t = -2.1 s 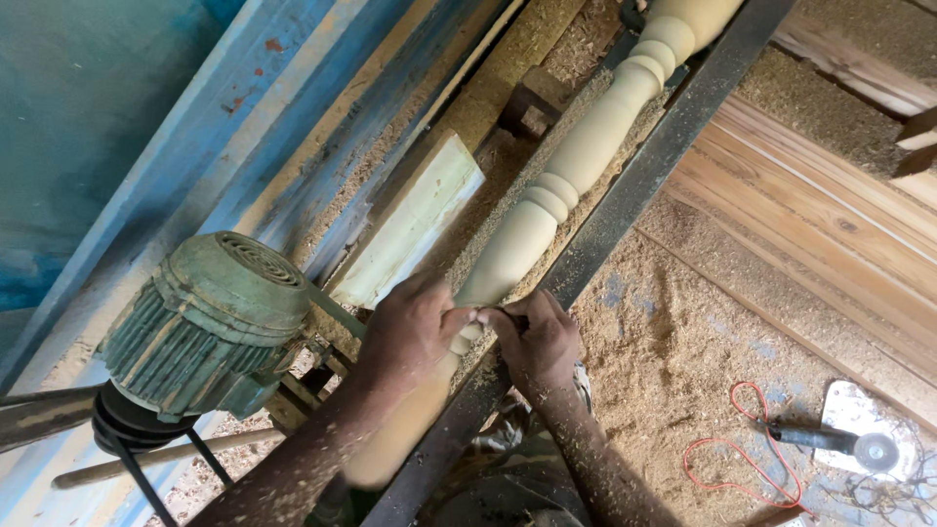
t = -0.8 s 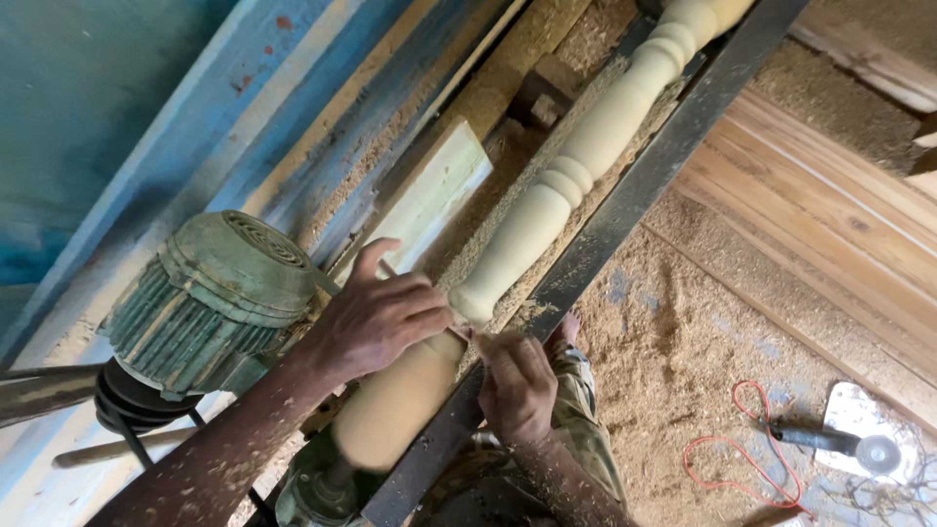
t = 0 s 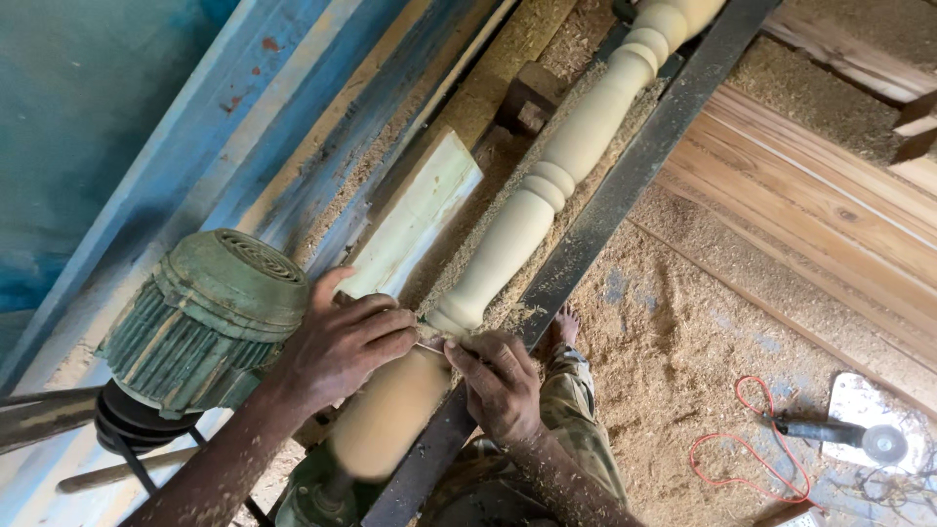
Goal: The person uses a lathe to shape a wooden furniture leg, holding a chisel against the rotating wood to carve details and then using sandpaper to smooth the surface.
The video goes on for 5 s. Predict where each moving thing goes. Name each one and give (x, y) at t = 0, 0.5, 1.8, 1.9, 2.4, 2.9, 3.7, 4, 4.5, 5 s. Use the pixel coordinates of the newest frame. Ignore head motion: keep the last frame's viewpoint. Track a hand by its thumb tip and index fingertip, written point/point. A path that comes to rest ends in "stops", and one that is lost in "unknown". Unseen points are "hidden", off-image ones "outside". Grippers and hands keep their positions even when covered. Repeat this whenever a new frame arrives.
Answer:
narrow brown sandpaper strip: (429, 343) (472, 342) (465, 327) (450, 338) (433, 349) (443, 354) (448, 353) (455, 347) stops
left hand: (399, 341)/(413, 341) (470, 354)/(449, 340) (430, 315)/(450, 315) (427, 324)/(442, 327) (412, 341)/(425, 343) (417, 355)/(429, 352) (416, 356)/(430, 347) (450, 332)/(438, 320) (458, 349)/(438, 326) (456, 352)/(437, 327)
right hand: (464, 360)/(451, 344) (476, 346)/(488, 349) (491, 346)/(489, 329) (490, 357)/(471, 334) (475, 368)/(454, 344) (483, 376)/(461, 352) (483, 374)/(460, 364) (491, 362)/(475, 336) (479, 367)/(470, 346) (475, 369)/(469, 346)

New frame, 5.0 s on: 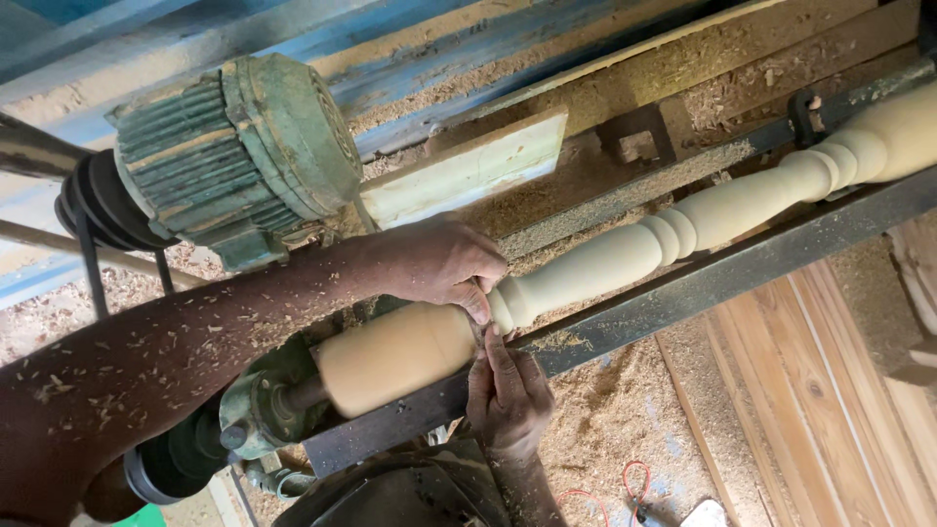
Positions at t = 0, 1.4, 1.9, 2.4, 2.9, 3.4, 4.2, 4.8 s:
narrow brown sandpaper strip: (482, 325) (506, 310) (478, 321) (479, 321) (472, 312) (480, 300) (495, 315) (476, 318)
left hand: (482, 326)/(475, 292) (499, 303)/(493, 283) (446, 293)/(471, 307) (451, 296)/(478, 307) (430, 287)/(466, 306) (449, 284)/(474, 276) (484, 304)/(477, 295) (440, 305)/(468, 306)
right hand: (487, 351)/(494, 327) (512, 347)/(509, 325) (511, 366)/(496, 333) (505, 359)/(497, 333) (493, 346)/(492, 330) (498, 339)/(506, 315) (514, 327)/(521, 332) (486, 375)/(501, 331)

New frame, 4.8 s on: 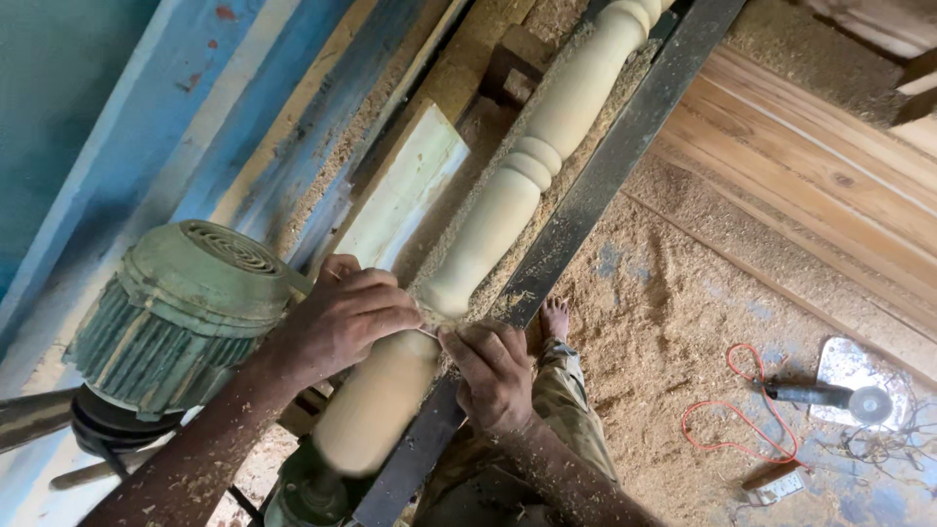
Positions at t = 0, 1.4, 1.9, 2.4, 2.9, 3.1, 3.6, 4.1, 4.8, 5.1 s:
narrow brown sandpaper strip: (429, 329) (503, 217) (492, 234) (524, 226) (527, 213) (513, 229) (509, 232) (509, 237) (536, 227) (522, 231)
left hand: (399, 335)/(417, 323) (479, 224)/(486, 201) (462, 241)/(478, 226) (520, 231)/(493, 221) (493, 213)/(509, 202) (479, 250)/(500, 227) (481, 262)/(495, 234) (500, 249)/(493, 235) (524, 229)/(509, 223) (497, 238)/(512, 217)
right hand: (466, 370)/(448, 330) (515, 237)/(519, 224) (517, 260)/(506, 231) (530, 232)/(540, 225) (544, 237)/(546, 216) (539, 262)/(536, 227) (535, 268)/(524, 229) (516, 249)/(527, 242) (541, 235)/(554, 232) (546, 245)/(542, 222)

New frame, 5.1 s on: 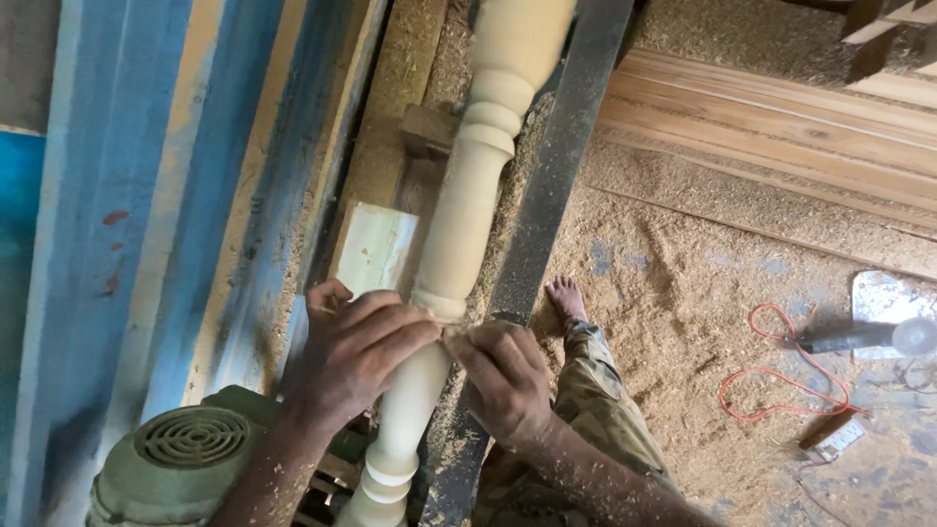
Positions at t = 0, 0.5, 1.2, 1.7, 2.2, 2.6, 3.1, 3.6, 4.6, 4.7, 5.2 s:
narrow brown sandpaper strip: (444, 331) (424, 337) (472, 310) (442, 318) (448, 332) (469, 316) (464, 310) (433, 317) (457, 298) (451, 298) (447, 305)
left hand: (424, 342)/(429, 323) (413, 365)/(416, 346) (451, 314)/(445, 319) (427, 336)/(433, 327) (427, 344)/(428, 330) (466, 317)/(447, 324) (447, 313)/(447, 300) (414, 337)/(425, 333) (466, 308)/(433, 292) (453, 315)/(424, 295) (458, 324)/(423, 302)
right hand: (473, 337)/(459, 319) (463, 359)/(436, 341) (478, 313)/(492, 318) (474, 339)/(458, 321) (470, 343)/(460, 336) (479, 323)/(489, 321) (499, 318)/(486, 307) (472, 353)/(456, 323) (476, 310)/(472, 289) (474, 320)/(465, 299) (465, 331)/(456, 309)

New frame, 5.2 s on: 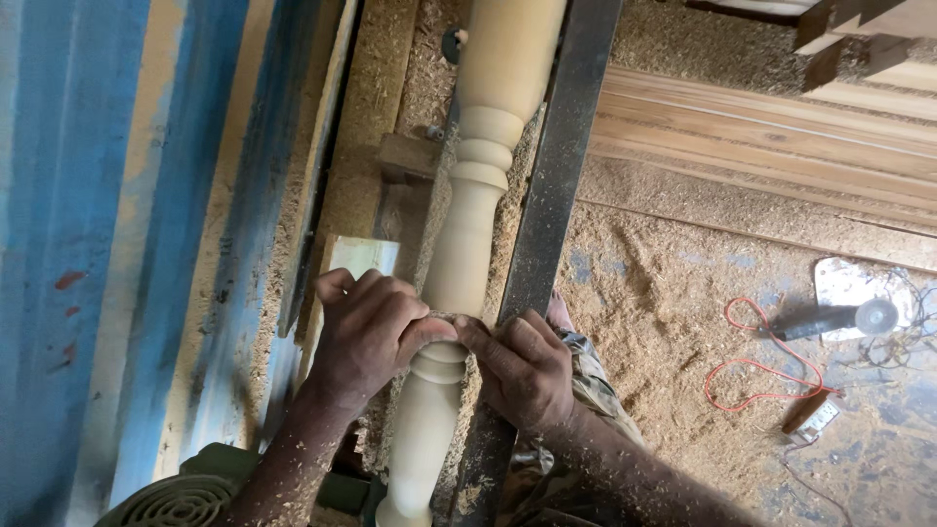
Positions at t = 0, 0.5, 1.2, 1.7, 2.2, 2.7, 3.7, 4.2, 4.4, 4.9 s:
narrow brown sandpaper strip: (447, 318) (444, 296) (431, 292) (432, 280) (422, 294) (423, 280) stops
left hand: (459, 336)/(421, 317) (428, 280)/(415, 269) (445, 309)/(418, 290) (439, 292)/(408, 276) (437, 311)/(402, 297) (438, 292)/(401, 271) (431, 286)/(395, 273) stops
right hand: (467, 343)/(457, 322) (481, 307)/(476, 284) (451, 309)/(440, 297) (457, 300)/(448, 283) (455, 316)/(436, 297) (457, 303)/(438, 280) (462, 300)/(436, 279) (464, 308)/(434, 283) (460, 309)/(432, 281) (463, 315)/(431, 282)

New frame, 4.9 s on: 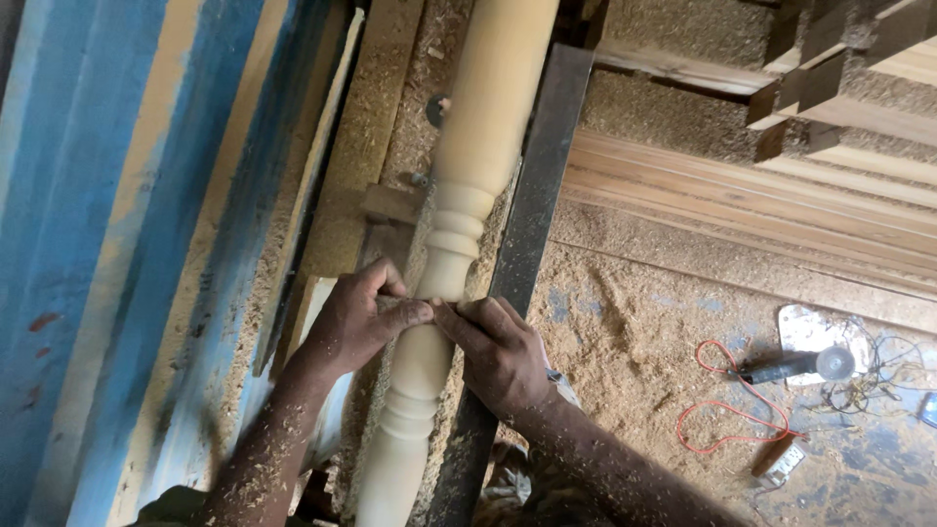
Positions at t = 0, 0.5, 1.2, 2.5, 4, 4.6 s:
narrow brown sandpaper strip: (425, 303) (428, 306) (426, 299) (436, 293) (520, 276) (532, 265)
left hand: (431, 312)/(398, 301) (433, 316)/(401, 304) (428, 309)/(400, 297) (418, 298)/(376, 307) (481, 275)/(469, 248) (514, 265)/(495, 247)
right hand: (460, 336)/(432, 304) (465, 338)/(435, 304) (458, 326)/(436, 301) (476, 308)/(481, 266) (485, 253)/(466, 259) (495, 237)/(478, 242)

